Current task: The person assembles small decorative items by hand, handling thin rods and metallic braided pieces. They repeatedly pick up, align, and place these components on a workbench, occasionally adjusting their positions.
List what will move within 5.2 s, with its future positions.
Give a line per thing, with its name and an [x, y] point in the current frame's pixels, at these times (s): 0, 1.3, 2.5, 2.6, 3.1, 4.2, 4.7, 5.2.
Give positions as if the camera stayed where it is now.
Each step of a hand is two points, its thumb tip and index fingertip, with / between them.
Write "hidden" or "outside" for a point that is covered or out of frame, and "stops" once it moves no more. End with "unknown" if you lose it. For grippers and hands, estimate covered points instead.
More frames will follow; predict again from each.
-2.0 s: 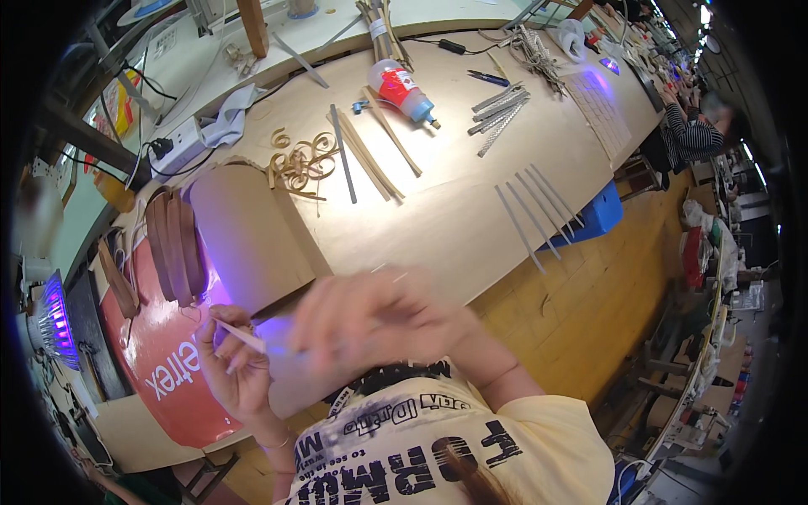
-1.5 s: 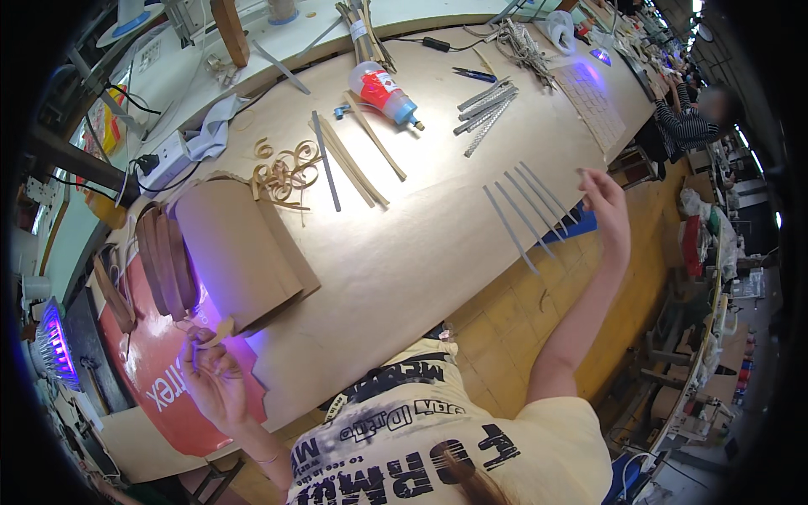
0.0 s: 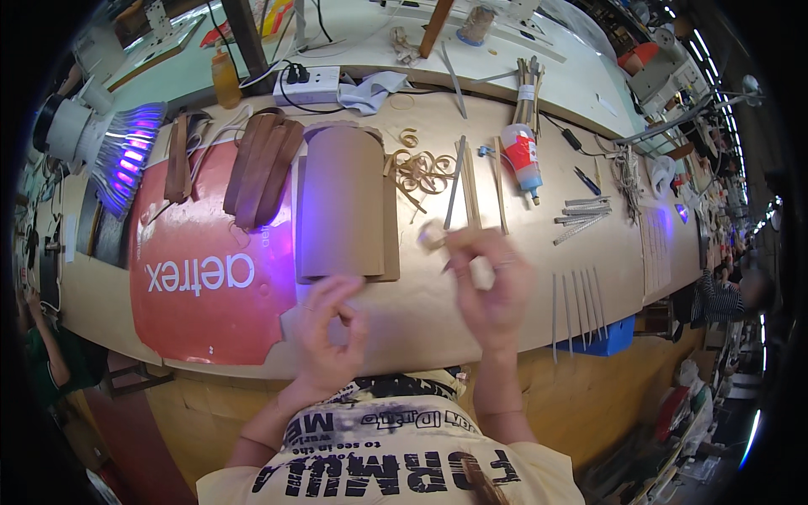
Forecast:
gray adhesive strip: hidden [495, 194] [519, 212] [507, 216] [534, 263] [369, 269] [377, 266] [375, 265]
left hand: [361, 309]/[364, 295] [413, 343]/[417, 334] [414, 341]/[420, 328] [409, 322]/[415, 300] [457, 272]/[473, 236] [359, 285]/[362, 273] [368, 288]/[371, 271] [368, 287]/[372, 270]
right hand: [447, 247]/[451, 241] [506, 227]/[499, 236] [510, 213]/[499, 212] [493, 224]/[484, 217] [524, 269]/[512, 273] [390, 287]/[388, 279] stops

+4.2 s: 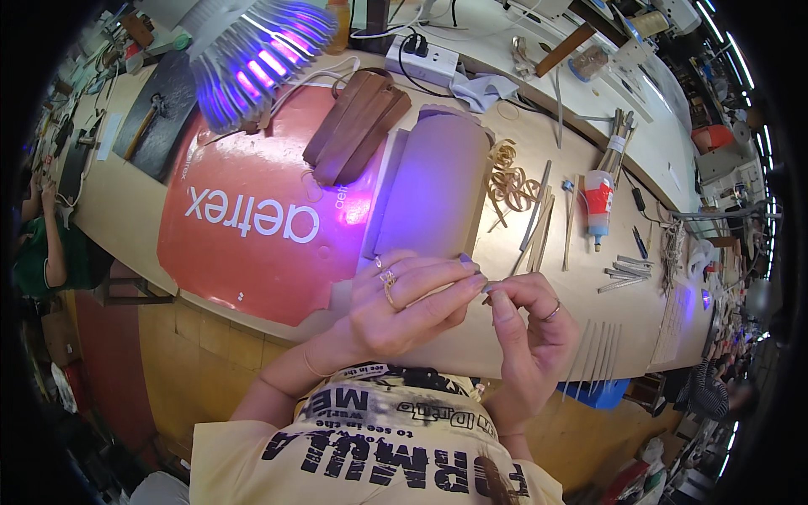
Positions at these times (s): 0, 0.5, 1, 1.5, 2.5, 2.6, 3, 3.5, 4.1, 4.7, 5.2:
gray adhesive strip: [477, 274] [485, 273] [484, 272] [426, 235] [434, 260] [449, 267] [413, 384] [618, 366] [616, 357] stops
tan backing paper strip: hidden hidden hidden [495, 272] [510, 230] hidden hidden hidden hidden hidden hidden
left hand: [457, 285]/[476, 278] [459, 289]/[479, 277] [460, 289]/[481, 277] [364, 216]/[375, 212] [405, 309]/[407, 306] [423, 330]/[422, 326] [441, 371]/[450, 373] [436, 343]/[449, 327] [429, 349]/[443, 331] [432, 349]/[444, 332] [435, 352]/[446, 333]
right hand: [492, 298]/[493, 290] [496, 295]/[495, 283] [493, 294]/[495, 286] [530, 288]/[522, 280] [497, 231]/[513, 236] [496, 230]/[511, 230] [473, 391]/[451, 385] [618, 339]/[611, 348] [620, 327]/[618, 348] [619, 329]/[619, 335] [617, 330]/[619, 359]

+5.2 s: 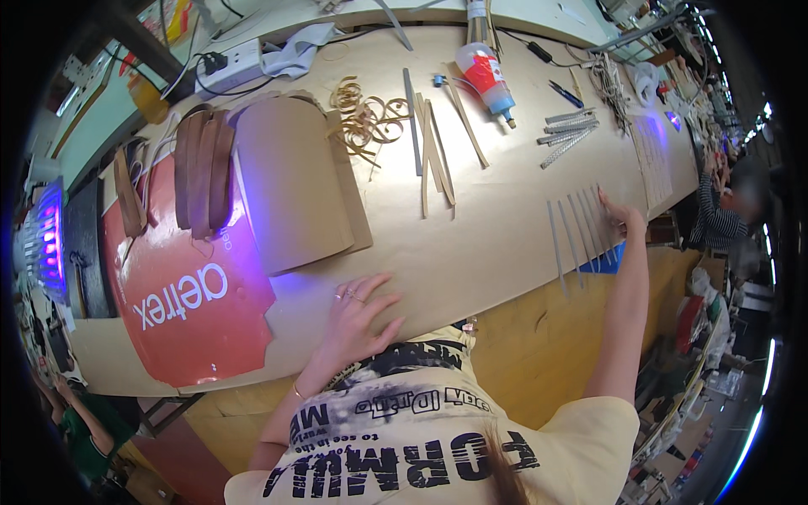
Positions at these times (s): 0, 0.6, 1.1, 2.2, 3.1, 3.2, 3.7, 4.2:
gray adhesive strip: hidden hidden [449, 164] [501, 191] [318, 211] [323, 213] stops
pale translucent strip: [425, 162] [425, 162] [425, 162] [405, 200] [336, 192] stops
stack of tan-backed strips: [467, 124] [447, 97] [442, 109] [454, 131] stops
left hand: [398, 321]/[396, 299] [402, 312]/[399, 293] [400, 314]/[399, 297] [423, 187]/[409, 169] [342, 276]/[339, 252] [344, 279]/[344, 255] [350, 283]/[348, 248] [346, 277]/[342, 239]
right hand: [594, 194]/[612, 222] [452, 103]/[472, 111] [443, 132]/[455, 132] [498, 193]/[492, 187] [366, 282]/[360, 271] [366, 280]/[360, 269] [374, 276]/[371, 264] [373, 274]/[368, 257]

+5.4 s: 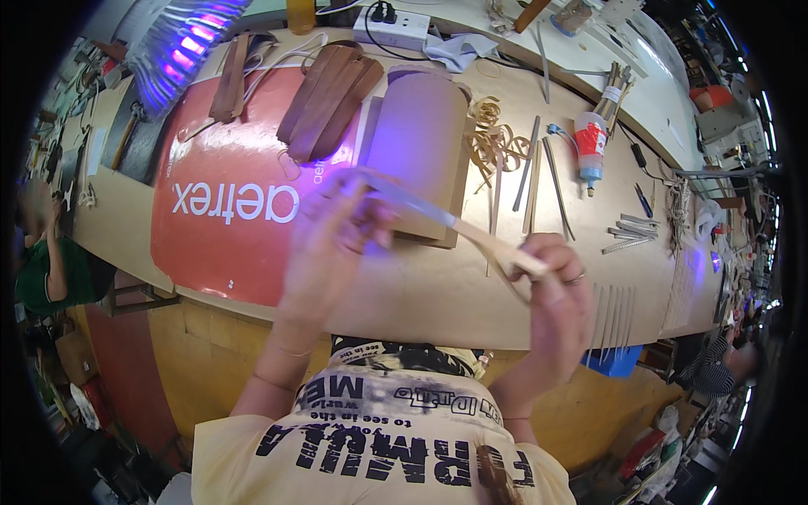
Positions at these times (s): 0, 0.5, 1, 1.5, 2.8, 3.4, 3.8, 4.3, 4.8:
gray adhesive strip: [407, 199] [347, 180] [343, 174] [314, 156] [596, 291] [643, 319] [635, 318] [656, 319] hidden
tan backing paper strip: [500, 250] [435, 173] [450, 204] [607, 184] hidden hidden hidden hidden hidden
gray adhesive strip: [532, 189] [532, 189] [532, 189] [532, 189] [532, 189] [532, 189] [532, 189] [532, 189] [553, 190]
left hand: [348, 191]/[370, 176] [298, 187]/[320, 168] [278, 177]/[299, 160] [220, 186]/[232, 165] [475, 346]/[498, 343] [433, 320]/[444, 315] [437, 321]/[445, 313] [450, 321]/[457, 314] [458, 318]/[469, 301]
right hand: [545, 284]/[532, 272] [457, 231]/[477, 208] [480, 214]/[469, 228] [631, 179]/[619, 168] [590, 266]/[562, 255] [639, 287]/[630, 307] [630, 294]/[632, 317] [532, 222]/[542, 220] [545, 251]/[542, 251]

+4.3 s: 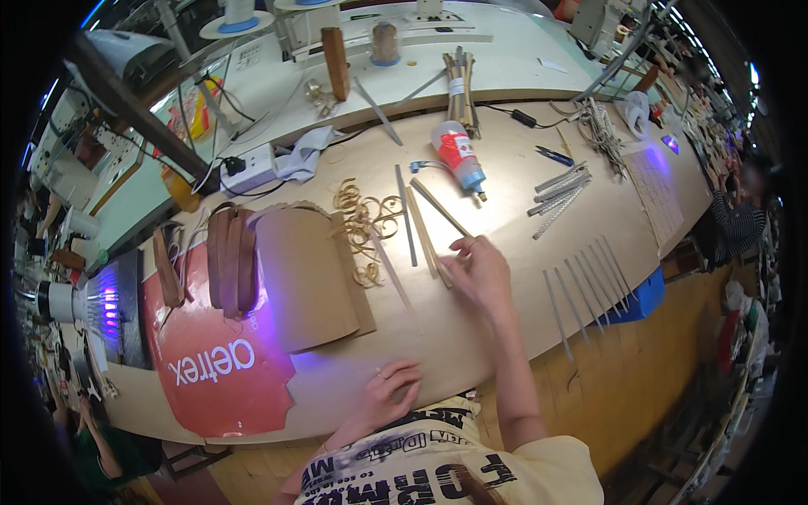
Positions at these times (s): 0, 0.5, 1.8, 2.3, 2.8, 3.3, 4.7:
gray adhesive strip: [422, 231] [429, 230] [197, 323] [205, 324] [209, 322] [235, 330] [567, 367]
left hand: [417, 383]/[419, 375] [417, 380]/[421, 360] [258, 349]/[237, 337] [266, 351]/[244, 335] [273, 355]/[252, 337] [276, 354]/[260, 338] [238, 317]/[246, 308]
right hand: [443, 261]/[455, 251] [461, 283]/[461, 283] [257, 350]/[255, 345] [262, 348]/[262, 345] [271, 348]/[271, 343] [284, 347]/[283, 343] [642, 337]/[639, 332]

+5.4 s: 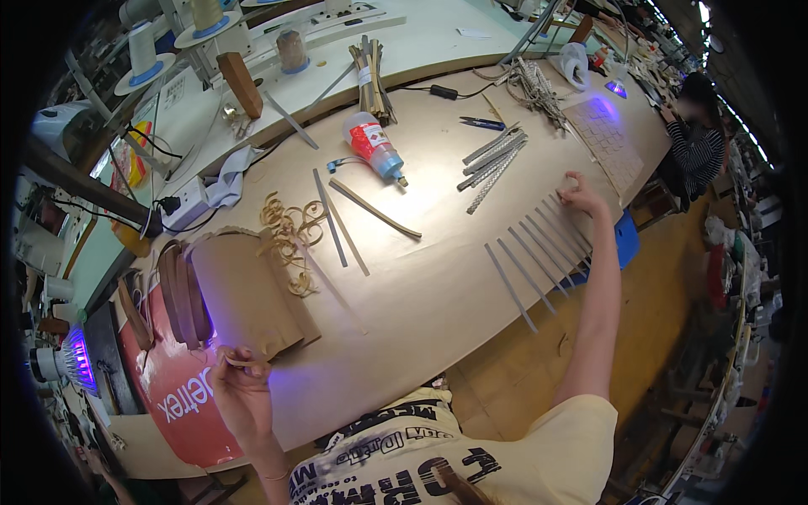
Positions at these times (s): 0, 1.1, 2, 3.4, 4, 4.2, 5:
gray adhesive strip: [330, 217] [335, 216] [298, 300] [239, 290] [279, 314] [279, 314] [201, 328]
pale translucent strip: [336, 290] [304, 273] [247, 319] stops
left hand: [215, 356]/[224, 352] [330, 299]/[322, 297] [254, 280]/[262, 249] [307, 340]/[289, 325] [302, 336]/[284, 323] [302, 337]/[284, 322] [167, 360]/[168, 345]
right hand: [556, 189]/[567, 172] [344, 261]/[345, 242] [383, 332]/[379, 309] [320, 336]/[315, 330] [316, 334]/[312, 323] [316, 333]/[311, 323] [437, 241]/[413, 233]

